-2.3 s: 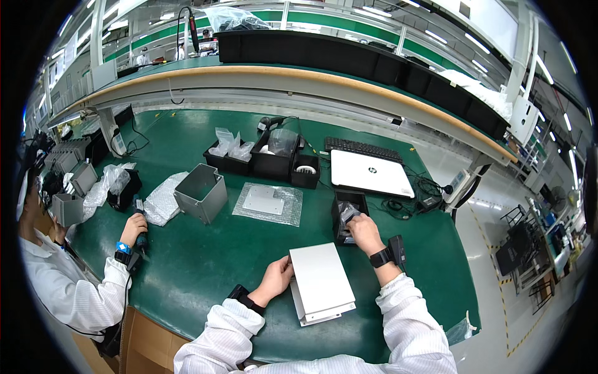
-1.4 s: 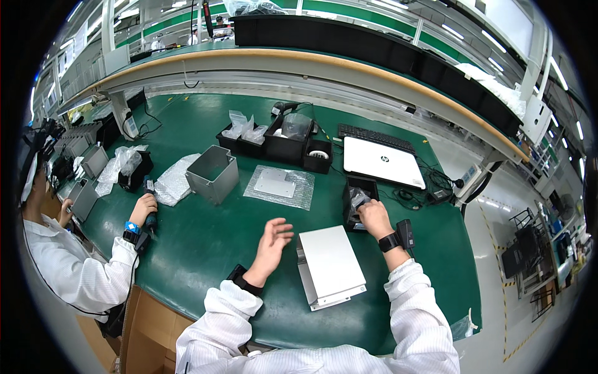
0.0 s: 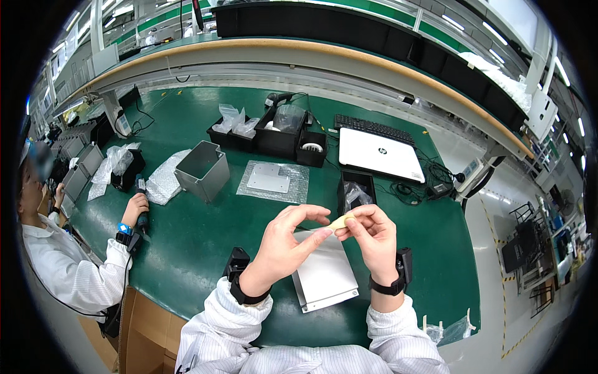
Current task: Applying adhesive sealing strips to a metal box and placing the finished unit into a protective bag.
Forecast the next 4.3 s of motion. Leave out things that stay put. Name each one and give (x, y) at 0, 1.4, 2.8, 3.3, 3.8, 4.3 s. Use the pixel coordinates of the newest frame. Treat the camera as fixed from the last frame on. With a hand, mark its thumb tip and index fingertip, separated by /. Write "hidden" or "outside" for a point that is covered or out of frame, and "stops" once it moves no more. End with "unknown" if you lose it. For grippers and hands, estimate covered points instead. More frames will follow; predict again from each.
black adhesive sealing strip: (338, 224) hidden (311, 209) (308, 209) (305, 210) (335, 213)
left hand: (323, 231)/(324, 214) (332, 231)/(329, 231) (320, 243)/(320, 238) (318, 242)/(318, 237) (314, 243)/(314, 238) (243, 210)/(233, 201)
right hand: (350, 220)/(346, 214) (344, 231)/(337, 223) (327, 245)/(324, 232) (326, 245)/(322, 233) (324, 247)/(321, 233) (352, 226)/(350, 217)

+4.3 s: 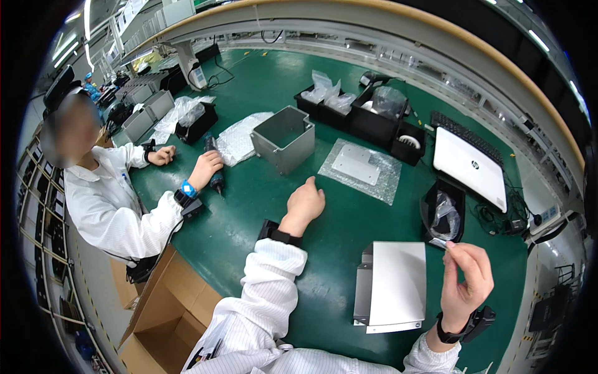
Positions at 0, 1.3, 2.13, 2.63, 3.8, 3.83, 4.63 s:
black adhesive sealing strip: (435, 234) (374, 264) (381, 269) (381, 265) (386, 266) stops
left hand: (321, 191)/(311, 178) (286, 208)/(282, 197) (322, 229)/(327, 218) (320, 229)/(324, 219) (324, 232)/(328, 221) stops
right hand: (447, 254)/(451, 245) (398, 280)/(396, 276) (403, 282)/(404, 280) (393, 290)/(393, 287) (397, 292)/(394, 290) stops

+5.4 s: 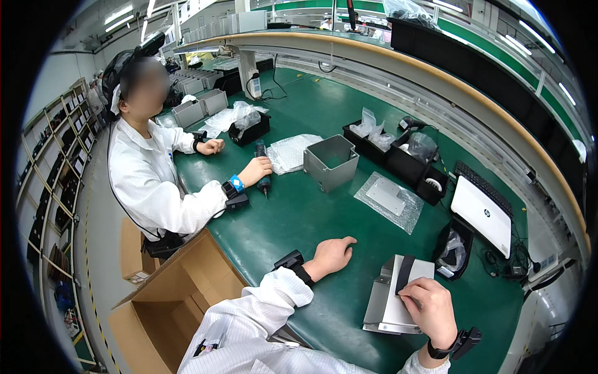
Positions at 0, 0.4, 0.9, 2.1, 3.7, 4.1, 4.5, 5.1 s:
left hand: (352, 249)/(356, 240) (408, 266)/(413, 257) (428, 278)/(431, 270) (304, 232)/(310, 216) (358, 248)/(356, 248) (354, 238)/(353, 237) (322, 214)/(319, 209) (354, 225)/(350, 221)

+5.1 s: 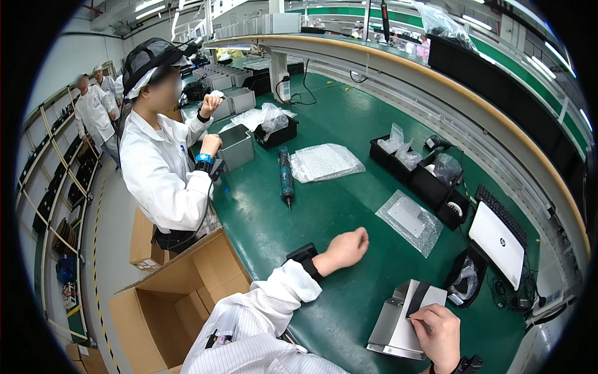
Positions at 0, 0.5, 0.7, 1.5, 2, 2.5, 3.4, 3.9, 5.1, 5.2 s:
black adhesive sealing strip: (417, 299) (442, 271) (448, 274) (450, 269) (450, 268) (450, 268) (451, 268) (449, 269) stops
left hand: (362, 241)/(359, 237) (447, 299)/(437, 298) (449, 298)/(440, 297) (427, 290)/(429, 287) (426, 289)/(428, 287) (424, 289)/(422, 288) (426, 293)/(429, 289) stops
right hand: (412, 321)/(412, 316) (445, 299)/(448, 295) (448, 300)/(451, 295) (434, 299)/(438, 290) (433, 298)/(439, 289) (428, 304)/(435, 289) (433, 299)/(440, 290) stops

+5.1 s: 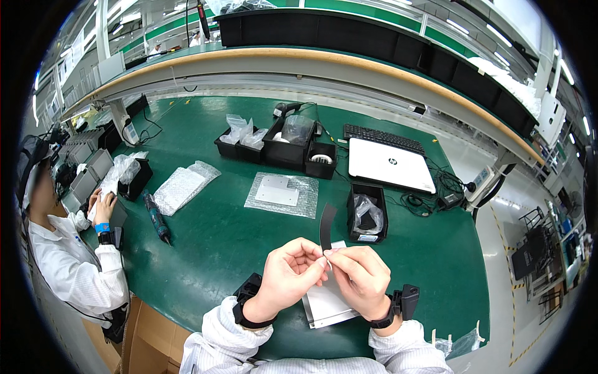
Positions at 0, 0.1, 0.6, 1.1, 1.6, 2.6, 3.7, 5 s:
black adhesive sealing strip: (326, 227) (327, 227) (328, 227) (325, 231) (323, 233) (331, 273) (362, 325) hidden
left hand: (324, 259)/(324, 256) (324, 258)/(324, 256) (322, 258)/(324, 255) (323, 258)/(324, 255) (322, 257)/(325, 255) (326, 270)/(326, 272) (355, 310)/(368, 299) (433, 365)/(434, 362)
right hand: (333, 263)/(330, 251) (333, 263)/(330, 251) (333, 263)/(328, 252) (333, 262)/(331, 252) (335, 260)/(334, 251) (338, 276)/(329, 266) (369, 316)/(379, 315) outside

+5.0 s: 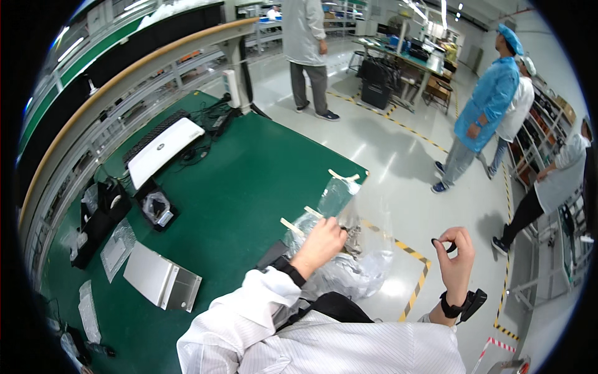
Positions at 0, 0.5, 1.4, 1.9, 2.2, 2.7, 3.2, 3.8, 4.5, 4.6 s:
folded silver metal box: (161, 278) (161, 278) (161, 278) (161, 278) (167, 277) (183, 264) (188, 262) (188, 266) (196, 266) (196, 266)
black adhesive sealing strip: (447, 246) (310, 247) (184, 261) (175, 267) (196, 220) (178, 256) (167, 283) (166, 288) (170, 284) (169, 284)
left hand: (335, 241)/(333, 238) (292, 235)/(302, 228) (183, 268)/(186, 269) (162, 294)/(164, 278) (163, 313)/(153, 300) (201, 300)/(196, 293) (172, 308)/(165, 297) (167, 304)/(160, 294) stops
right hand: (438, 244)/(445, 242) (312, 237)/(320, 230) (182, 265)/(180, 250) (187, 257)/(184, 251) (202, 201)/(203, 194) (173, 235)/(176, 234) (169, 255)/(171, 252) (169, 257)/(168, 254) (173, 253)/(174, 251) (172, 253)/(174, 251)

